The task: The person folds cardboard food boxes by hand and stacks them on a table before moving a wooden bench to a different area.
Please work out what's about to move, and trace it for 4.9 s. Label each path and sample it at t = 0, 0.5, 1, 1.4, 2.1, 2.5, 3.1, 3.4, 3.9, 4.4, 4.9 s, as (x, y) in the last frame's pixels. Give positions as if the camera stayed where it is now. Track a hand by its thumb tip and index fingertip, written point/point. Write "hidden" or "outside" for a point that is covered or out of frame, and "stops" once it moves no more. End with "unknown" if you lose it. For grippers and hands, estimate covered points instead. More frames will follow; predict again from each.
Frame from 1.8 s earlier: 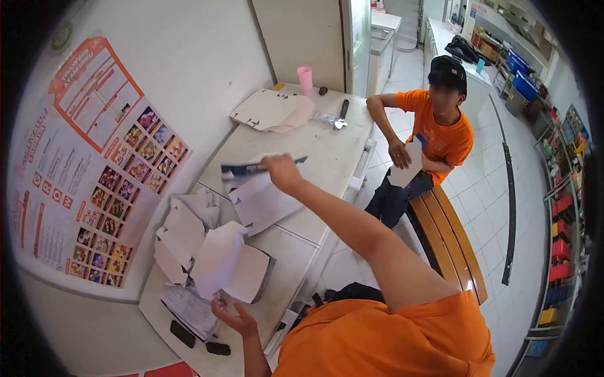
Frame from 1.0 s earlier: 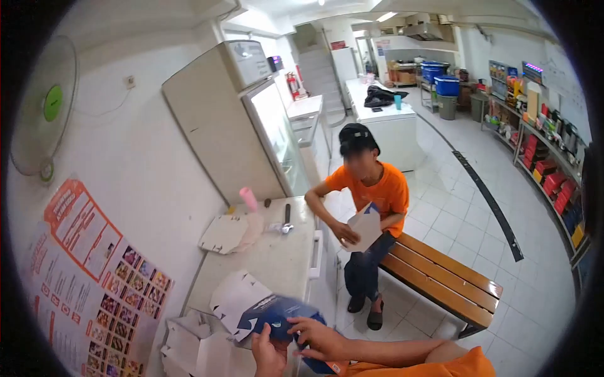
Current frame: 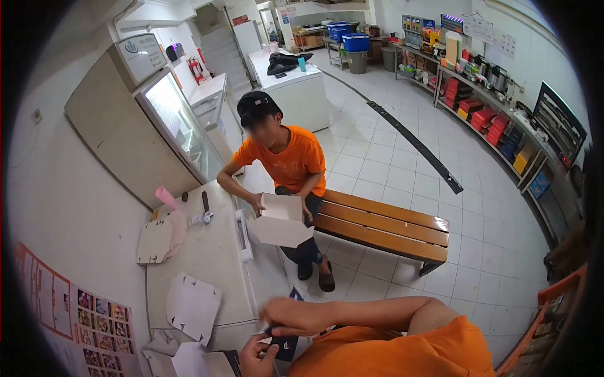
blue and orange cardboard food box: (281, 345) (303, 359) (243, 340) (245, 343) (280, 370) (250, 365) (221, 370) (205, 366) (205, 370) (213, 374) (213, 374)
left hand: (275, 344)/(272, 341) (288, 356)/(286, 359) (258, 349)/(266, 328) (242, 343)/(250, 335) (268, 368)/(267, 359) (266, 375)/(236, 370) outside outside outside outside outside
right hand: (276, 335)/(270, 320) (289, 351)/(292, 348) (278, 325)/(262, 322) (267, 358)/(245, 347) (276, 361)/(257, 353) (261, 370)/(260, 363) (234, 350)/(207, 337) (210, 355)/(193, 339) (207, 356)/(195, 347) (209, 351)/(200, 346) (208, 350)/(199, 346)

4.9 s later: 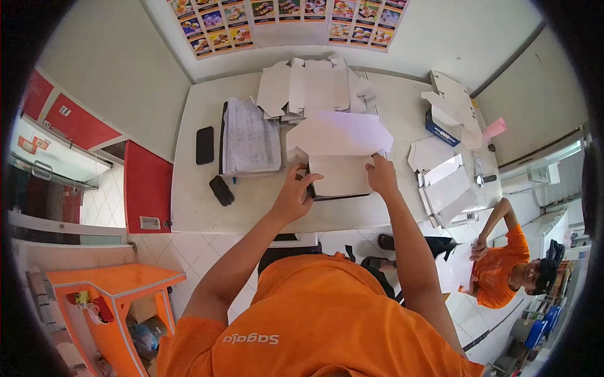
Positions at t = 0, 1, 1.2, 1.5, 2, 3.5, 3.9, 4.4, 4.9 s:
stack of nested food boxes: (338, 184) (337, 176) (338, 174) (348, 171) (374, 177) (361, 247) (371, 225) (362, 205) (367, 203)
left hand: (309, 195)/(321, 178) (315, 190)/(314, 163) (315, 190)/(311, 162) (327, 197)/(315, 153) (342, 191)/(330, 149) (343, 278)/(355, 239) (354, 248)/(331, 191) (341, 230)/(322, 183) (339, 204)/(348, 195)
right hand: (368, 164)/(372, 152) (358, 160)/(369, 157) (365, 160)/(366, 156) (383, 170)/(365, 172) (405, 193)/(380, 189) (366, 269)/(365, 234) (367, 262)/(367, 242) (368, 264)/(371, 239) (382, 244)/(382, 226)

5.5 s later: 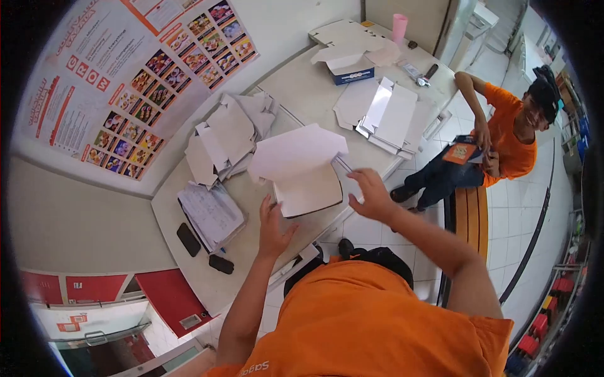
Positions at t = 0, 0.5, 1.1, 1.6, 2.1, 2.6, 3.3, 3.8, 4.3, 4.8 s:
stack of nested food boxes: (304, 179) (298, 175) (292, 174) stops
blue and orange cardboard food box: (380, 113) (380, 113) (380, 113) (335, 149) (383, 161) (359, 195) (343, 275) (342, 279) (356, 221) (351, 222)
left hand: (299, 222)/(281, 202) (297, 209)/(283, 215) (436, 295)/(446, 277) (403, 156)/(395, 139) (407, 163)/(410, 153) (388, 217)/(390, 213) (357, 278)/(355, 273) (353, 284)/(350, 281) (363, 273)/(386, 259) (362, 245)/(373, 240)
right hand: (346, 194)/(347, 179) (331, 194)/(343, 188) (393, 136)/(393, 127) (422, 146)/(422, 142) (403, 230)/(420, 218) (396, 249)/(400, 243) (375, 285)/(382, 270) (363, 291)/(367, 273) (399, 282)/(401, 259) (364, 284)/(368, 257)

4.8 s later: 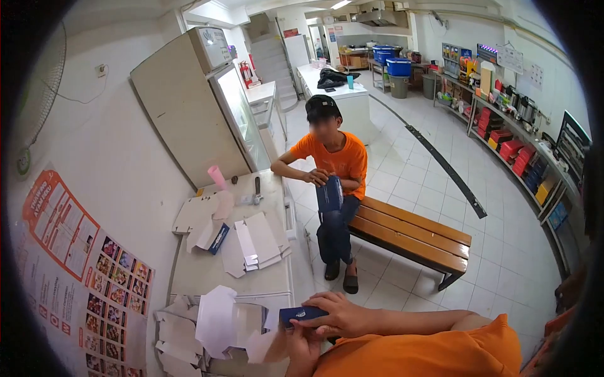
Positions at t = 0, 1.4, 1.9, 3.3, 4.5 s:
blue and orange cardboard food box: (297, 318) (315, 323) (330, 293) (252, 317) (252, 328)
left hand: (295, 317)/(300, 309) (282, 355)/(262, 335) (295, 351)/(278, 344) (253, 352)/(240, 341) (251, 345)/(234, 343)
right hand: (317, 330)/(298, 317) (321, 311)/(306, 293) (264, 298)/(263, 288) (241, 301)/(238, 297) (237, 306)/(240, 297)

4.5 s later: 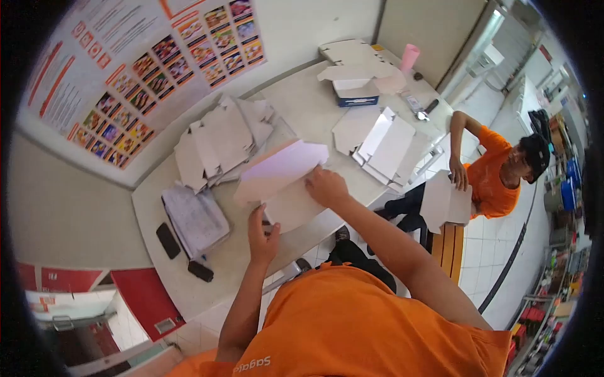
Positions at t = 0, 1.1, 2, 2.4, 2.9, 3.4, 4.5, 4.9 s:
stack of nested food boxes: (291, 200) (290, 171) stops
blue and orange cardboard food box: (379, 141) (366, 188) (301, 230) (316, 298) (306, 320) (293, 246) (262, 276) (277, 274)
left hand: (278, 222)/(266, 203) (400, 198)/(405, 178) (315, 259)/(318, 244) (305, 310)/(309, 301) (306, 322)/(305, 314) (309, 322)/(311, 319) (259, 298)/(274, 288) (265, 297)/(272, 282)
right hand: (310, 177)/(321, 171) (422, 204)/(422, 198) (324, 291)/(329, 289) (331, 330)/(347, 308) (320, 325)/(322, 314) (370, 241)/(382, 209) (273, 315)/(264, 290) (272, 313)/(264, 293)

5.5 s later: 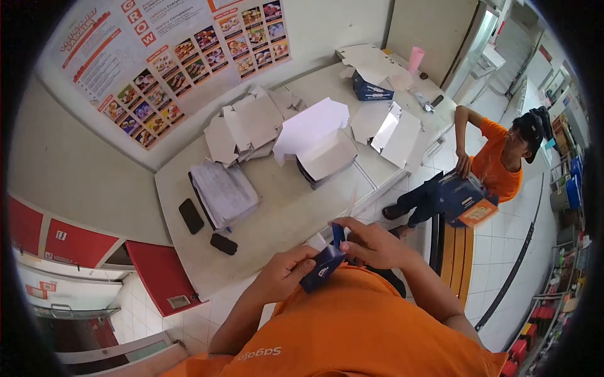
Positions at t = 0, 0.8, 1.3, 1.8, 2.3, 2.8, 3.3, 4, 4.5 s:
stack of nested food boxes: (321, 149) (321, 149) (321, 149) (321, 149) (321, 149) (321, 149) (327, 144) (355, 122) (348, 153)
blue and orange cardboard food box: (325, 262) (325, 227) (345, 213) (386, 161) (323, 135) (322, 142) (320, 143) hidden hidden
left hand: (311, 256)/(317, 250) (321, 260)/(300, 226) (324, 252)/(328, 227) (357, 223)/(355, 195) (306, 172)/(299, 159) (311, 174)/(303, 155) (315, 171)/(314, 157) (313, 166)/(276, 151) (305, 185)/(285, 173)
right hand: (345, 237)/(341, 224) (346, 244)/(347, 237) (364, 235)/(377, 201) (375, 137)/(378, 119) (342, 135)/(345, 123) (344, 133)/(344, 123) (341, 136)/(343, 130) (364, 147)/(369, 121) (375, 195)/(373, 192)

